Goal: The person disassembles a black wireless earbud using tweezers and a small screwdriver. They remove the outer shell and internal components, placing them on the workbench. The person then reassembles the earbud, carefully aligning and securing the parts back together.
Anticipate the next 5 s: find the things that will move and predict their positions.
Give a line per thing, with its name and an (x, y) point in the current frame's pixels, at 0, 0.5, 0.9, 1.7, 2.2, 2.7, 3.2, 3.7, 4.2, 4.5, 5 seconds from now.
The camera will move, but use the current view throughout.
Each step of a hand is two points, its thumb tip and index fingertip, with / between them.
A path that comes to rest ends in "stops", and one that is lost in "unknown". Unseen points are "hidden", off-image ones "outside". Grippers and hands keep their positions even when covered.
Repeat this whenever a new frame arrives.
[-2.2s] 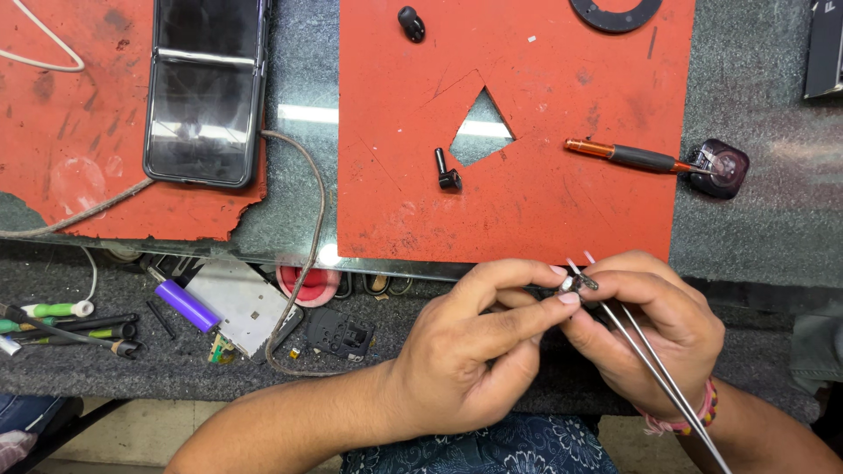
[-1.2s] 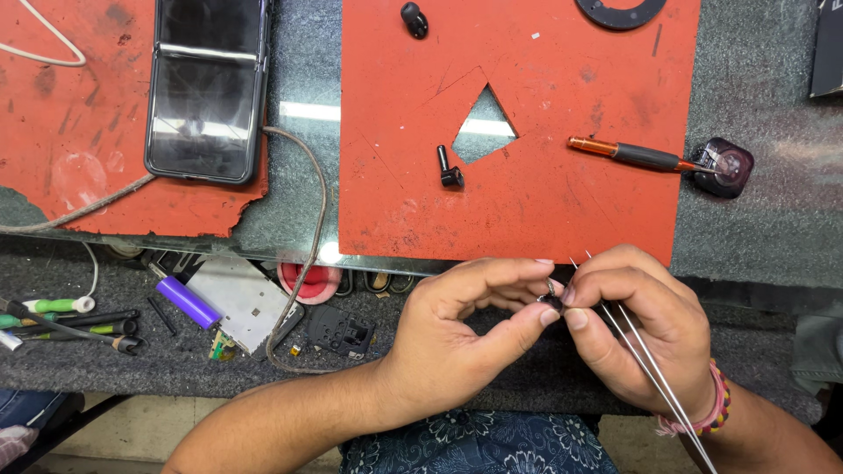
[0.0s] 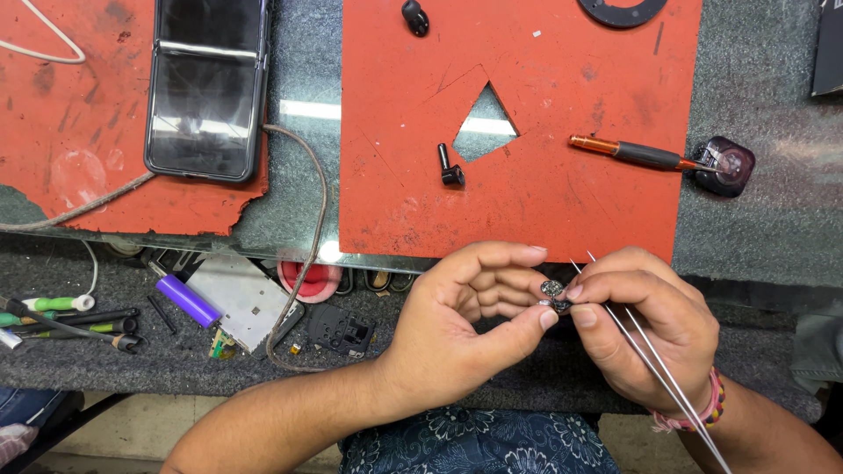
metal tweezers: (661, 373) (675, 370) (677, 371) (667, 373) (676, 374) (702, 369) (686, 371) (688, 366) (637, 370) (648, 371) (654, 375)
silver button battery: (544, 304) (554, 306) (557, 313) (559, 314) (557, 318) (556, 316) (551, 305) (507, 271) (463, 237) (436, 216) (436, 216)
small round earbud circuit board: (551, 287) (561, 284) (565, 284) (577, 291) (575, 295) (602, 279) (583, 278) (585, 261) (552, 254) hidden hidden
black earbud piece with yellow tape: (561, 305) (574, 302) (577, 306) (576, 309) (578, 311) (603, 300) (589, 299) (590, 280) hidden hidden hidden
left hand: (540, 323)/(538, 257) (539, 321)/(540, 257) (533, 321)/(537, 283) (537, 333)/(540, 301) (539, 335)/(538, 307) (537, 336)/(538, 303) (531, 320)/(538, 292) (465, 247)/(468, 215) (459, 258)/(470, 221) (526, 318)/(544, 276) (532, 339)/(537, 319)
right hand: (578, 307)/(583, 294) (592, 300)/(595, 292) (597, 308)/(599, 295) (582, 331)/(593, 296) (585, 315)/(593, 299) (614, 307)/(610, 297) (600, 306)/(601, 289) (603, 285)/(604, 270) (583, 281)/(582, 257) (574, 309)/(582, 290) (577, 333)/(600, 293)

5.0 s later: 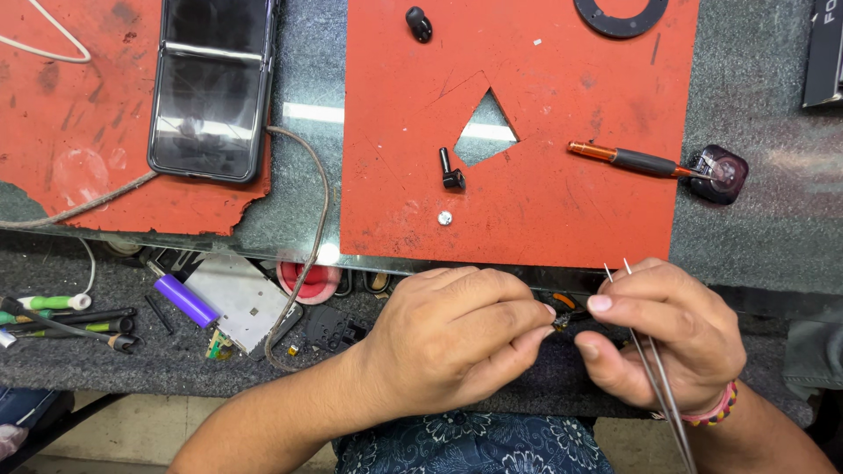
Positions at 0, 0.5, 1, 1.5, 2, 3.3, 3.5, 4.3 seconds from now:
metal tweezers: (656, 373) (657, 374) (667, 375) (679, 378) (658, 375) (663, 378) (663, 377) (650, 369)
black earbud piece with yellow tape: hidden (566, 328) (581, 332) (591, 351) hidden hidden hidden hidden
left hand: (538, 337)/(544, 317) (536, 345)/(542, 325) (533, 342)/(538, 330) (539, 331)/(542, 312) (530, 331)/(547, 312) (533, 355)/(549, 334) (534, 354)/(552, 330) (529, 349)/(551, 319)
right hand: (580, 332)/(604, 293) (583, 320)/(589, 314) (606, 330)/(611, 332) (609, 334)/(601, 328) (571, 325)/(586, 306) (585, 334)/(590, 311) (580, 327)/(587, 312) (575, 325)/(585, 315)

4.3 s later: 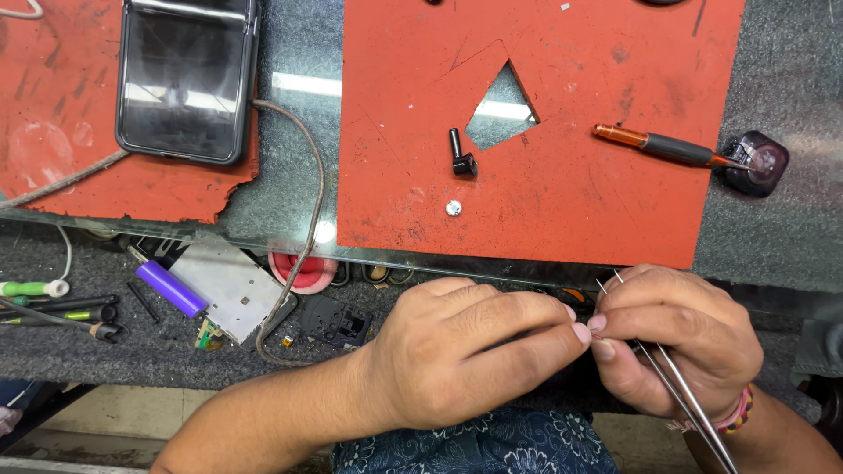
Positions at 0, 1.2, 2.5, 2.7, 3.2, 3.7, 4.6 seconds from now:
metal tweezers: (678, 382) (661, 381) (663, 381) (676, 380) (831, 255) (676, 200) (661, 165)
left hand: (549, 361)/(576, 331) (539, 337)/(563, 307) (514, 301)/(532, 265) (511, 276)/(519, 244) (349, 270)/(345, 245) (147, 294)/(124, 278) outside
right hand: (594, 329)/(606, 319) (579, 319)/(597, 306) (579, 311)/(602, 302) (598, 307)/(621, 299) (768, 220)/(762, 223) (658, 228)/(692, 204) (660, 206)/(681, 194)

